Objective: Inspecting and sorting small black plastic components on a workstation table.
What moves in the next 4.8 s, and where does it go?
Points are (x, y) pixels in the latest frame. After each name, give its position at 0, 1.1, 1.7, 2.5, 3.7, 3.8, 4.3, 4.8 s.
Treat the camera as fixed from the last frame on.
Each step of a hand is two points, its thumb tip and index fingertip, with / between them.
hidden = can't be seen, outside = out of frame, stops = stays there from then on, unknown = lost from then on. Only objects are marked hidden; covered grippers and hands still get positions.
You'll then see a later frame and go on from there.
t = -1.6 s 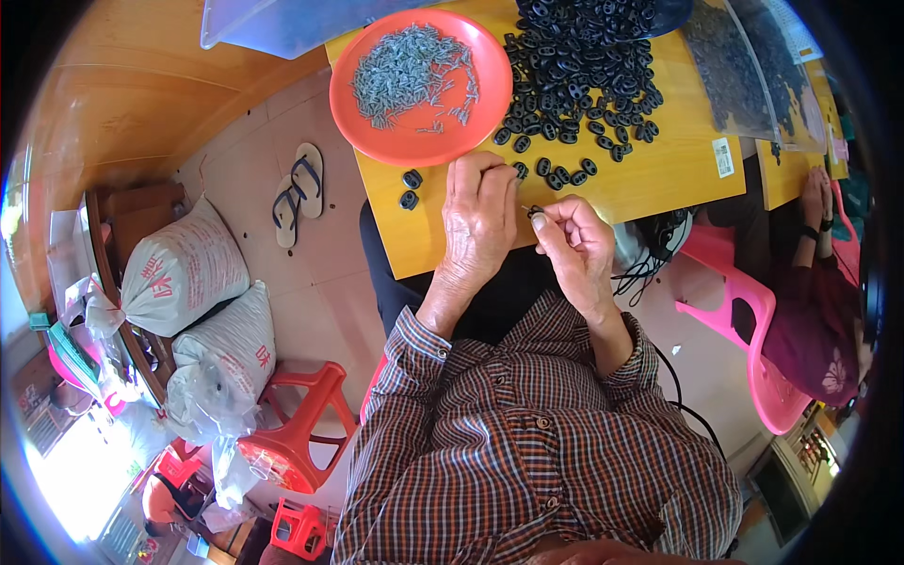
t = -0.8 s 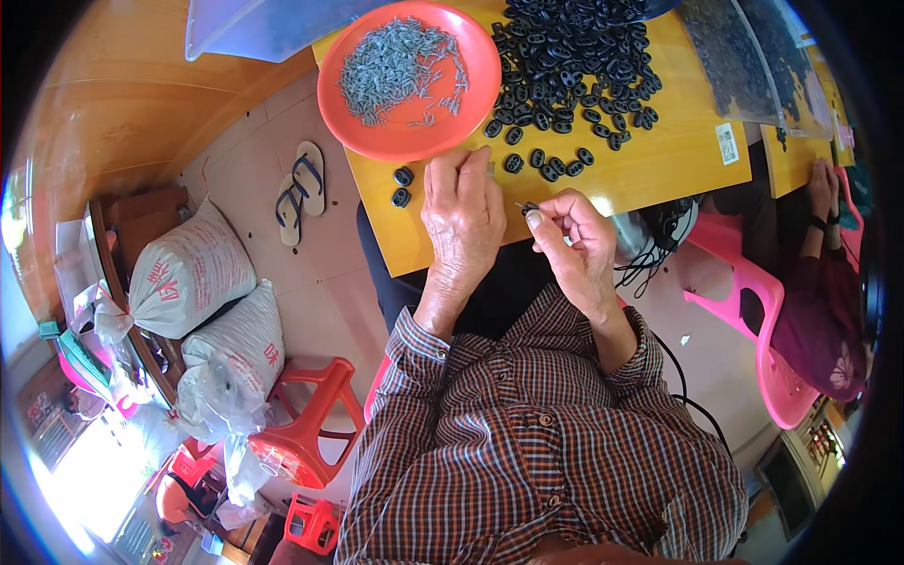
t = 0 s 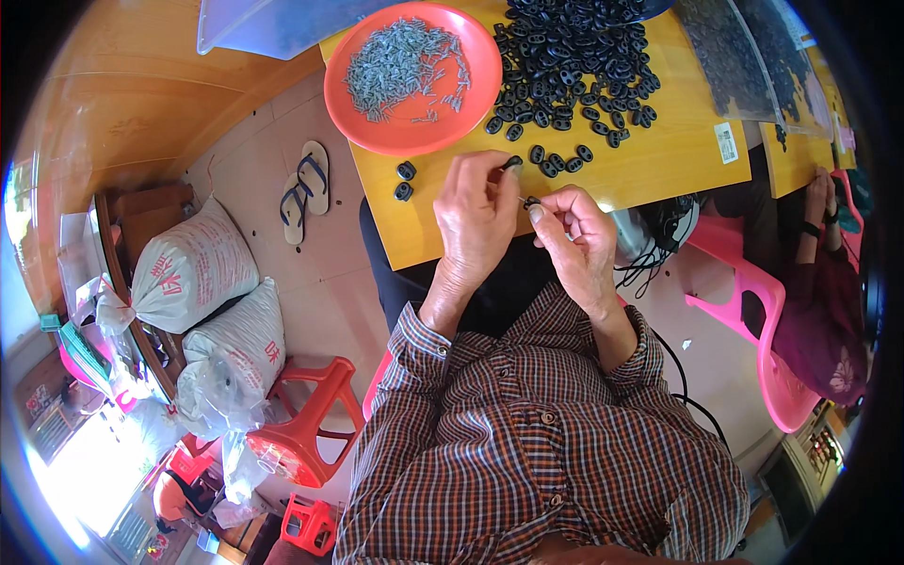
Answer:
black oval cord-lock housing: (511, 164) (520, 182) (524, 189) (525, 198) (524, 213) (524, 214) (515, 207) (510, 206)
left hand: (508, 173)/(505, 161) (514, 196)/(517, 165) (517, 203)/(520, 174) (519, 210)/(523, 180) (513, 220)/(521, 202) (514, 221)/(522, 203) (510, 220)/(514, 197) (507, 222)/(507, 193)
right hand: (536, 212)/(539, 211) (549, 199)/(551, 207) (546, 201)/(548, 209) (543, 203)/(541, 212) (535, 219)/(537, 221) (535, 219)/(538, 222) (530, 207)/(528, 213) (528, 208)/(523, 208)

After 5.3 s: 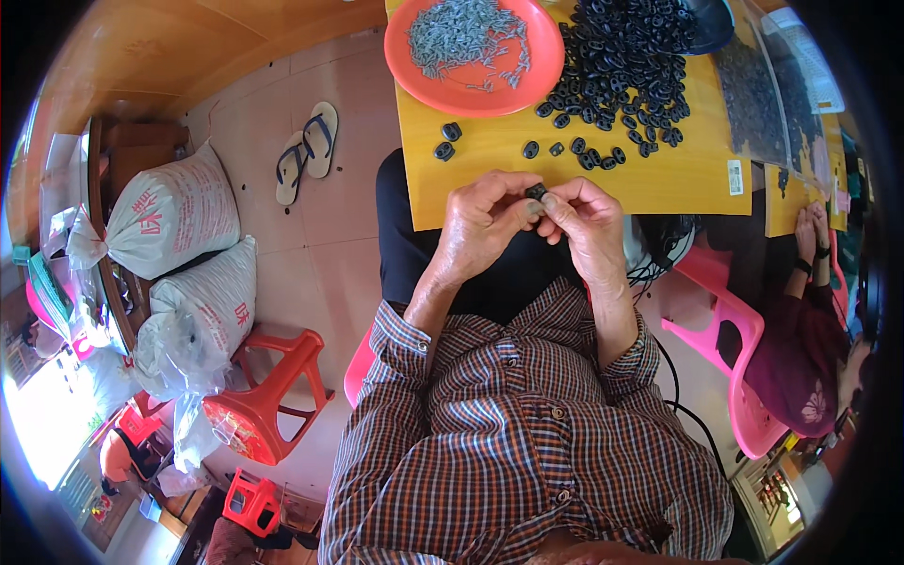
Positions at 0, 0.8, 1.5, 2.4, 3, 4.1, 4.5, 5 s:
black oval cord-lock housing: (535, 192) (450, 165) hidden hidden hidden hidden hidden hidden
small black cord-lock plunger: (557, 148) (554, 152) (559, 159) (562, 157) (563, 158) (560, 168) (557, 170) (555, 173)
left hand: (533, 205)/(537, 187) (451, 178)/(442, 158) (498, 128)/(477, 97) (507, 120)/(489, 97) (501, 113)/(498, 104) (533, 166)/(533, 144) (533, 171)/(534, 149) (533, 172)/(534, 153)
right hand: (550, 197)/(547, 198) (565, 159)/(565, 147) (570, 167)/(577, 167) (567, 166)/(563, 164) (571, 164)/(567, 166) (570, 176)/(563, 180) (569, 176)/(560, 183) (562, 183)/(559, 183)

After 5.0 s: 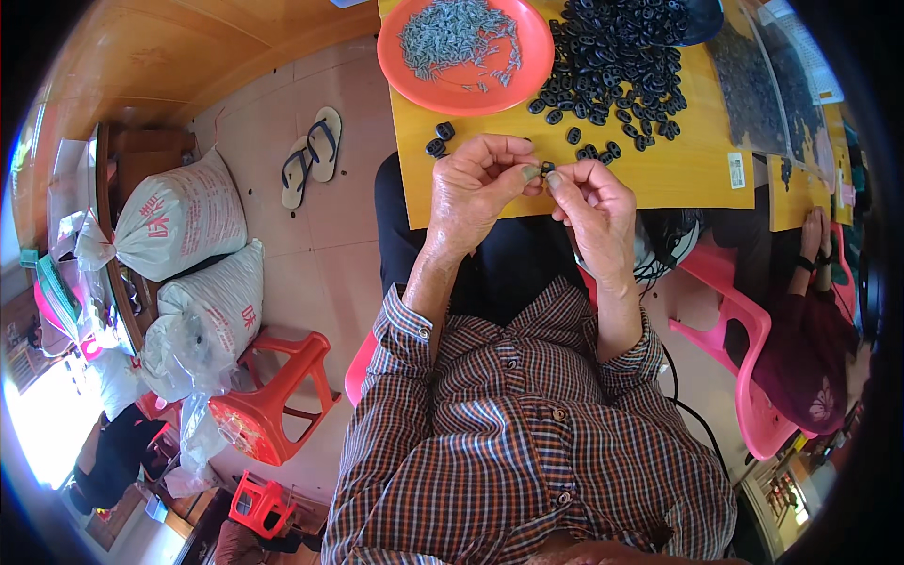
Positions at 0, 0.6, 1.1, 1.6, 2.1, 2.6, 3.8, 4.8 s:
black oval cord-lock housing: (523, 146) (523, 146) (523, 146) (523, 146) (523, 146) (529, 147) (545, 157) (548, 168)
small black cord-lock plunger: (547, 168) (544, 176) (546, 167) (544, 173) (560, 166) (568, 162) (565, 166) (558, 172)
tiny metal spring: (540, 171) (539, 179) (538, 169) (538, 172) (550, 163) (557, 159) (557, 164) hidden
left hand: (526, 168)/(526, 149) (530, 175)/(531, 158) (530, 168)/(532, 164) (530, 171)/(533, 173) (507, 161)/(507, 156) (525, 157)/(519, 141) (541, 171)/(544, 145) (544, 182)/(551, 156)
right hand: (555, 179)/(552, 178) (554, 185)/(553, 187) (557, 178)/(552, 176) (555, 180)/(556, 179) (566, 172)/(563, 174) (573, 169)/(572, 170) (571, 173)/(567, 179) (564, 175)/(564, 183)

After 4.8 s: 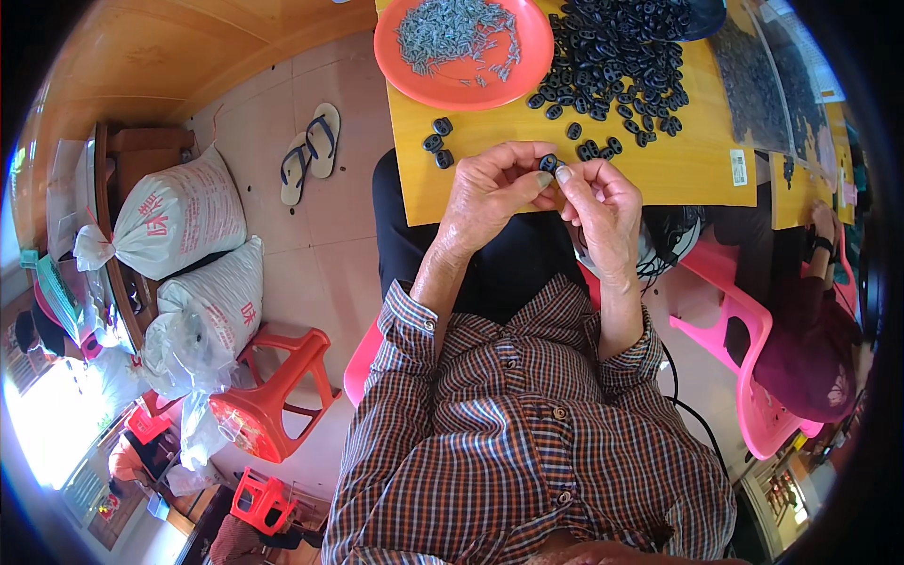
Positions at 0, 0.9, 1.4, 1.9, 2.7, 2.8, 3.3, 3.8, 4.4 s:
black oval cord-lock housing: (548, 164) (538, 174) (540, 183) (483, 154) (464, 151) stops
left hand: (544, 177)/(551, 152) (534, 185)/(540, 167) (534, 195)/(543, 176) (485, 170)/(477, 149) (511, 148)/(510, 128) (537, 138)/(539, 116) (557, 131)/(557, 119) (561, 129)/(569, 109) (554, 128)/(565, 111)
right hand: (565, 170)/(565, 179) (553, 178)/(551, 186) (549, 181)/(548, 192) (539, 188)/(539, 194) (567, 177)/(566, 174) (571, 174)/(570, 168) (591, 170)/(595, 151) stops

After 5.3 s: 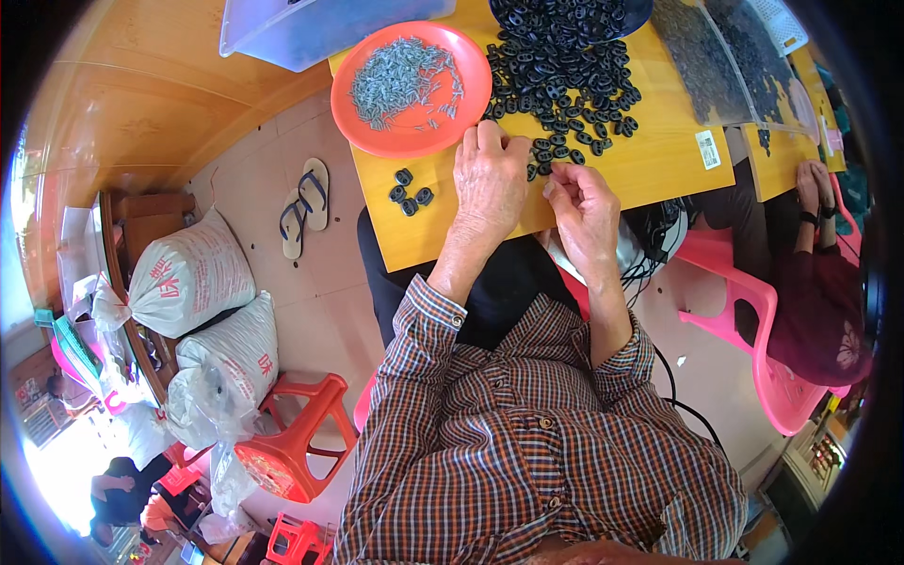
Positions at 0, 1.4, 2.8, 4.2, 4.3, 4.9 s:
left hand: (518, 157)/(522, 144) (521, 190)/(520, 172) (425, 118)/(419, 115) (435, 138)/(440, 124) (442, 140)/(441, 129) (438, 140)/(436, 132)
right hand: (553, 185)/(556, 168) (550, 183)/(542, 187) (528, 198)/(527, 199) (526, 195)/(526, 194) (528, 193)/(528, 193) (538, 187)/(533, 187)

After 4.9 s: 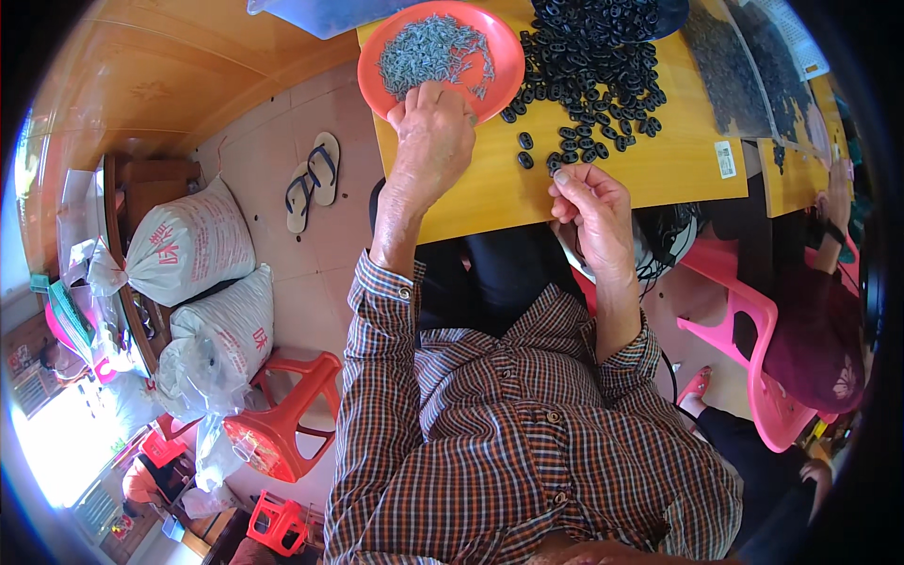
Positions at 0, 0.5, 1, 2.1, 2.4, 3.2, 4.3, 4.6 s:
small black cord-lock plunger: (555, 168) (554, 172) (544, 179) (541, 183) (540, 183) (537, 186) (533, 192) (533, 192)
tiny metal spring: hidden (533, 173) (535, 185) (534, 186) (534, 187) (532, 189) stops
left hand: (466, 118)/(464, 110) (518, 172)/(520, 161) (521, 185)/(521, 163) (520, 185)/(520, 166) unknown
right hand: (563, 175)/(556, 175) (561, 179)/(555, 180) (553, 186)/(547, 188) (550, 190)/(544, 191) (549, 190)/(544, 191) (544, 194)/(539, 195) (540, 200)/(539, 203) (541, 201)/(540, 201)

